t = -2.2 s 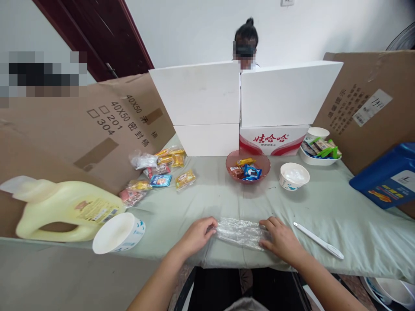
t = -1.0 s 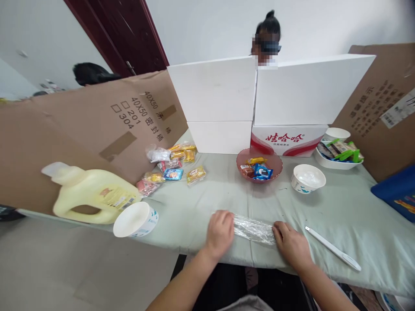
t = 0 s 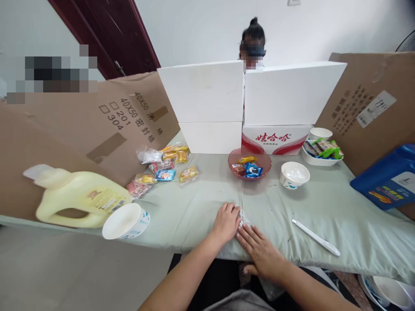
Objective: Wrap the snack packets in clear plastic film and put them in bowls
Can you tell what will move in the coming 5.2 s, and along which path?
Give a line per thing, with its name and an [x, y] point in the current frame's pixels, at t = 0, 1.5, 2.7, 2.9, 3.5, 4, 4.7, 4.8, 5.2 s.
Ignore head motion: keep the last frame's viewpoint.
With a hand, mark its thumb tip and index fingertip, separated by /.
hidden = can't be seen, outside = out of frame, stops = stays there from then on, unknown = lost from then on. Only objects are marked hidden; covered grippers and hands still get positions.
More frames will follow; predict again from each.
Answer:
clear plastic film sheet: [243, 223] [262, 250] [249, 233] [249, 232] [243, 245] [247, 234] [242, 218] stops
left hand: [239, 216]/[242, 210] [258, 250]/[261, 232] [243, 215]/[244, 206] [242, 214]/[244, 207] [252, 224]/[256, 225] [244, 223]/[253, 219] [233, 216]/[240, 204] [232, 216]/[239, 204] [239, 220]/[242, 216]
right hand: [244, 264]/[236, 236] [287, 290]/[283, 288] [257, 221]/[255, 208] [252, 222]/[251, 214] [247, 257]/[245, 233] [246, 257]/[243, 247] [246, 213]/[243, 214] [245, 211]/[243, 212] [249, 208]/[249, 203]

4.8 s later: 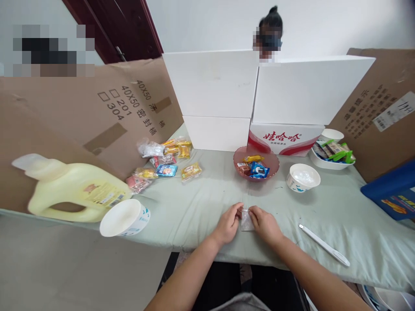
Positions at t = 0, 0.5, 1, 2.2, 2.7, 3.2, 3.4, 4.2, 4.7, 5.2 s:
clear plastic film sheet: [191, 172] [191, 172] [191, 172] [191, 172] [196, 170] [250, 225] [256, 216] [255, 209] [258, 205] [243, 216]
yellow snack packet: [191, 171] [191, 171] [191, 171] [191, 171] [196, 170] [252, 223] [257, 215] [255, 210] [258, 206] [242, 216]
small white paper bowl with blue pattern: [303, 178] [303, 178] [303, 178] [301, 181] [314, 205] [307, 185] [306, 180] stops
white utility knife: [325, 245] [325, 245] [325, 245] [325, 245] [325, 245] [325, 245] [325, 245] [328, 239] [330, 235] [331, 239]
left hand: [236, 217]/[244, 206] [243, 222]/[246, 218] [235, 215]/[240, 210] [236, 216]/[241, 212] [198, 176]/[194, 164] [252, 228]/[253, 222] [258, 211]/[256, 209] [249, 225]/[257, 214] [255, 210]/[251, 197] [212, 214]/[210, 210]
right hand: [251, 213]/[248, 214] [254, 210]/[254, 205] [250, 225]/[243, 215] [294, 164]/[294, 164] [302, 231]/[299, 220] [312, 200]/[306, 199] [308, 188]/[303, 186] [267, 210]/[262, 206] [302, 223]/[301, 216] [287, 217]/[282, 213]

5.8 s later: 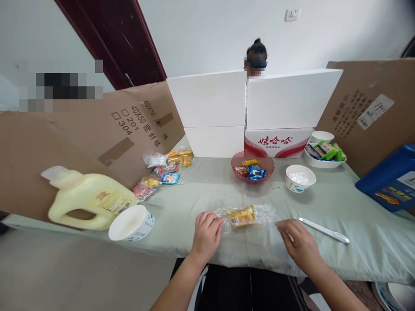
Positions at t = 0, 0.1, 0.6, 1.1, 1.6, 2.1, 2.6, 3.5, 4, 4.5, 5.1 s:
clear plastic film sheet: [245, 216] [245, 224] [248, 241] [249, 239] [235, 230] [235, 222] [243, 233] [246, 237] [246, 229] stops
yellow snack packet: [242, 217] [246, 220] [246, 220] [241, 216] [247, 203] [255, 161] [266, 163] stops
left hand: [219, 223]/[224, 223] [211, 232]/[217, 229] [243, 246]/[248, 251] [242, 246]/[243, 224] [252, 255]/[247, 229] [248, 256]/[247, 229] [262, 257]/[261, 229] [219, 266]/[226, 269] [222, 218]/[225, 216] [225, 210]/[225, 207] [224, 212]/[226, 206]
right hand: [281, 231]/[275, 227] [290, 245]/[280, 242] [273, 249]/[275, 258] [248, 230]/[241, 210] [251, 207]/[244, 193] [253, 163]/[252, 159] [248, 236]/[245, 218] [278, 267]/[271, 271] [275, 224]/[271, 215] [277, 217]/[275, 219] [277, 217]/[278, 220]

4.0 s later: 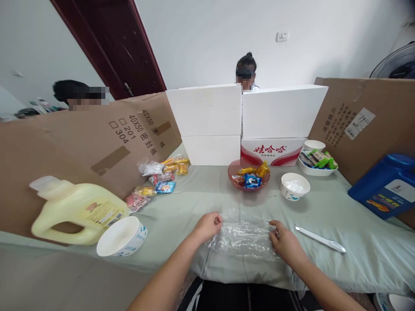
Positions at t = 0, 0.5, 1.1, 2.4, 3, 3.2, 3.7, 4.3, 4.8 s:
clear plastic film sheet: [243, 239] [243, 236] [243, 237] [248, 237] [250, 236] [249, 236] [253, 248] [253, 238] [252, 235]
left hand: [218, 228]/[221, 226] [222, 219]/[221, 216] [221, 221]/[223, 215] [260, 263]/[260, 234] [245, 241]/[245, 221] [233, 240]/[230, 219] [216, 272]/[224, 261] [224, 227]/[224, 229] [223, 225]/[222, 226]
right hand: [272, 233]/[269, 224] [274, 226]/[273, 228] [274, 226]/[275, 229] [255, 238]/[252, 223] [241, 247]/[240, 223] [267, 244]/[269, 222] [283, 277]/[272, 267] [282, 236]/[281, 237] [280, 229]/[284, 231]

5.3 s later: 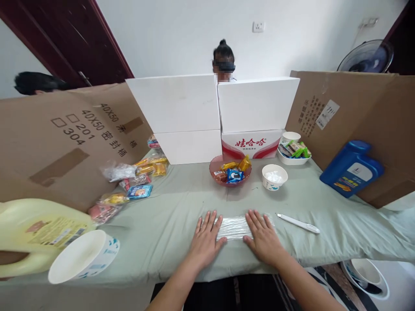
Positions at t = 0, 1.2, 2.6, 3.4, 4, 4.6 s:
clear plastic film sheet: [234, 228] [249, 253] [248, 239] [243, 241] [242, 231] [237, 234]
left hand: [225, 237]/[222, 217] [251, 268]/[254, 247] [239, 249]/[242, 250] [243, 272]/[243, 257] [234, 251]/[243, 242] [234, 250]/[241, 240]
right hand: [243, 237]/[244, 216] [266, 292]/[257, 292] [250, 216]/[252, 211] [257, 270]/[246, 258] [249, 224]/[249, 228] [238, 238]/[237, 219]

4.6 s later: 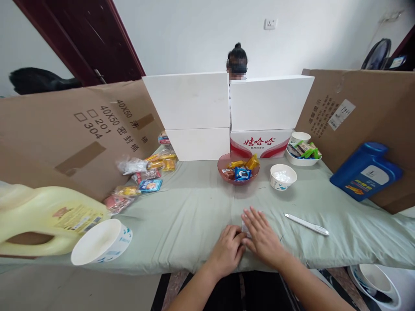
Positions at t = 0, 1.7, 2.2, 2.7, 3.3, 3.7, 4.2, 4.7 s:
blue snack packet in clear film: [150, 185] [150, 185] [150, 185] [162, 185] [242, 214] [247, 233] [245, 236] [245, 236]
left hand: [243, 246]/[250, 236] [209, 207]/[211, 202] [185, 185]/[180, 182] [163, 179]/[159, 177] [235, 220]/[242, 212] [236, 240]/[239, 230] [238, 240]/[240, 226] [238, 238]/[239, 227]
right hand: [247, 235]/[246, 216] [264, 236]/[262, 237] unknown

